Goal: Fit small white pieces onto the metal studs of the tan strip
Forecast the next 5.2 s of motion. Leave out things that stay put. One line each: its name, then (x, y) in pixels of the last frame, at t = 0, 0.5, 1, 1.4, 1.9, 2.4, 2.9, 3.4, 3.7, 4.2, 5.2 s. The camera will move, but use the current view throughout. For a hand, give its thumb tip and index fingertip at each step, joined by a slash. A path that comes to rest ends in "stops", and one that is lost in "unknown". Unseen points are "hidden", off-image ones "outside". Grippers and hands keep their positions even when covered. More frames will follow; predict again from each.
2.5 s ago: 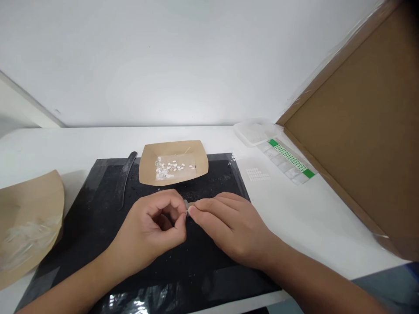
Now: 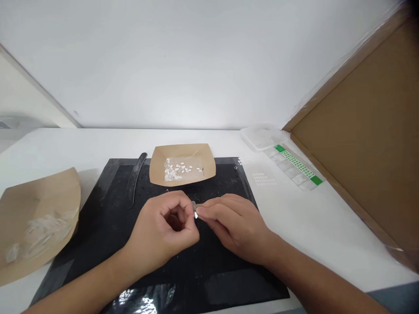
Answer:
small white piece on metal stud: (196, 215) (195, 215) (199, 213) (203, 212) (203, 209) (206, 212) (209, 211) (216, 189) (214, 191) (225, 199) (225, 203)
left hand: (191, 222)/(190, 223) (195, 222)/(191, 223) (199, 217)/(197, 212) (199, 215)/(205, 211) (196, 212)/(205, 212) (200, 213)/(201, 220) (196, 203)/(196, 211) (163, 169)/(168, 170) (164, 170)/(170, 165) (197, 219)/(200, 193) (195, 211)/(199, 194)
right hand: (204, 215)/(200, 218) (201, 216)/(196, 217) (203, 214)/(199, 216) (208, 212)/(204, 213) (208, 210)/(203, 210) (210, 208)/(202, 214) (212, 211)/(203, 212) (219, 190)/(219, 192) (217, 192)/(218, 195) (222, 203)/(226, 204) (226, 206)/(226, 206)

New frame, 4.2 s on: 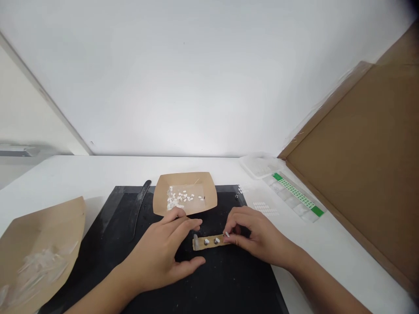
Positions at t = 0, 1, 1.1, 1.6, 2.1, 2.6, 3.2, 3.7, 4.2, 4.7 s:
small white piece on metal stud: hidden (235, 236) (235, 236) (235, 236) (239, 228) (217, 255) (216, 261) (216, 271) (215, 276) (213, 273)
left hand: (198, 256)/(202, 226) (196, 246)/(201, 226) (196, 246)/(201, 227) (197, 246)/(201, 227) (197, 247)/(199, 231) (209, 275)/(210, 255) (207, 271)/(216, 268) (207, 270)/(216, 273) (202, 273)/(211, 284) (202, 269)/(208, 285)
right hand: (224, 238)/(228, 238) (228, 240)/(228, 240) (229, 240)/(229, 240) (229, 247)/(229, 236) (235, 230)/(238, 233) (220, 258)/(216, 261) (218, 266)/(217, 271) (217, 271)/(216, 277) (211, 287)/(212, 281) (209, 286)/(211, 283)

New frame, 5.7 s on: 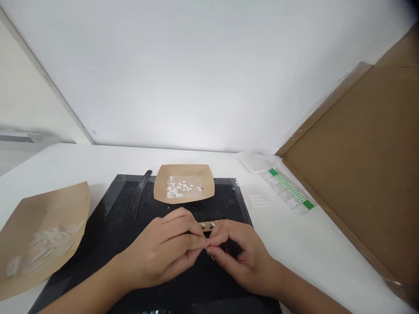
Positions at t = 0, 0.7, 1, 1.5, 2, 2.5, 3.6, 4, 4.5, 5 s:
small white piece on metal stud: (207, 247) (207, 243) (205, 246) (202, 251) (203, 253) (205, 254) (207, 257) (208, 253) (211, 246) (220, 217)
left hand: (196, 243)/(208, 245) (200, 241)/(210, 243) (200, 242)/(205, 248) (200, 247)/(198, 256) (199, 252)/(196, 260) (202, 256)/(196, 260) (205, 257)/(206, 257) (207, 246)/(205, 250) (185, 207)/(186, 205) (167, 184)/(166, 186)
right hand: (210, 250)/(210, 253) (206, 248)/(210, 253) (204, 253)/(208, 254) (201, 264)/(206, 258) (201, 265)/(207, 260) (204, 266)/(210, 261) (207, 265)/(211, 262) (208, 257)/(209, 256) (212, 247)/(211, 240) (223, 219)/(215, 206)

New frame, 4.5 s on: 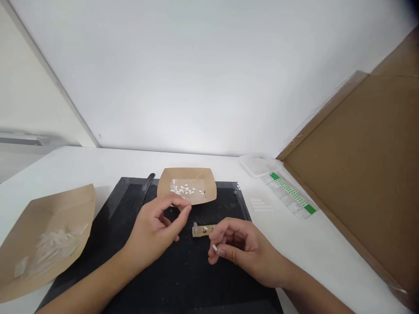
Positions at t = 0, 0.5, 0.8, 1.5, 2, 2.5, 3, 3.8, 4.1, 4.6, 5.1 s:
small white piece on metal stud: (215, 249) (223, 218) (225, 212) (238, 202) (233, 213) (232, 225) stops
left hand: (188, 209)/(189, 208) (171, 187)/(170, 189) (172, 187)/(172, 185) (187, 217)/(190, 217) (193, 230)/(195, 229) (195, 232)/(196, 227) stops
right hand: (215, 250)/(215, 243) (226, 222)/(218, 210) (228, 216)/(222, 196) (233, 203)/(233, 188) (229, 213)/(228, 208) (230, 229)/(232, 229) (230, 229)/(230, 227) (230, 227)/(230, 225) (230, 233)/(227, 218) (215, 230)/(216, 228) (219, 225)/(217, 229)

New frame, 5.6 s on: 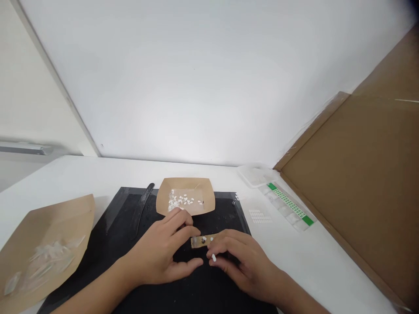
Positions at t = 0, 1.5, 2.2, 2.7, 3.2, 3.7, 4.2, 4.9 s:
small white piece on metal stud: (213, 257) (209, 274) (209, 267) (210, 261) (214, 266) (211, 258) (210, 260) (206, 264)
left hand: (196, 257)/(200, 236) (203, 273)/(208, 278) (201, 265)/(209, 268) (206, 267)/(213, 261) (205, 263)/(213, 263) (204, 261)/(213, 260) (203, 261)/(211, 264) (199, 264)/(200, 270)
right hand: (213, 261)/(210, 259) (210, 276)/(216, 284) (211, 269)/(210, 274) (216, 261)/(214, 264) (211, 274)/(214, 266) (214, 262)/(214, 265) (215, 262)/(217, 268) (211, 265)/(212, 271)

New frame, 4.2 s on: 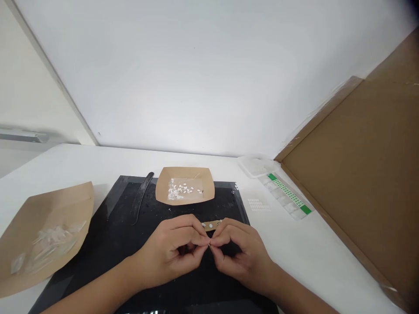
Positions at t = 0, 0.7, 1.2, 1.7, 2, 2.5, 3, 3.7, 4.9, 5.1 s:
left hand: (203, 245)/(211, 249) (199, 248)/(200, 254) (198, 251)/(199, 253) (203, 251)/(206, 249) (202, 249)/(206, 248) (200, 245)/(204, 249) (200, 249)/(202, 253) (208, 252)/(203, 249) (201, 253)/(205, 253) (200, 253)/(206, 253)
right hand: (214, 247)/(216, 252) (210, 250)/(211, 255) (210, 253)/(210, 255) (208, 253)/(212, 251) (208, 253)/(212, 250) (207, 251)/(211, 249) (203, 257)/(209, 250) (205, 262)/(211, 249) (209, 257)/(210, 253) (209, 256)/(210, 252)

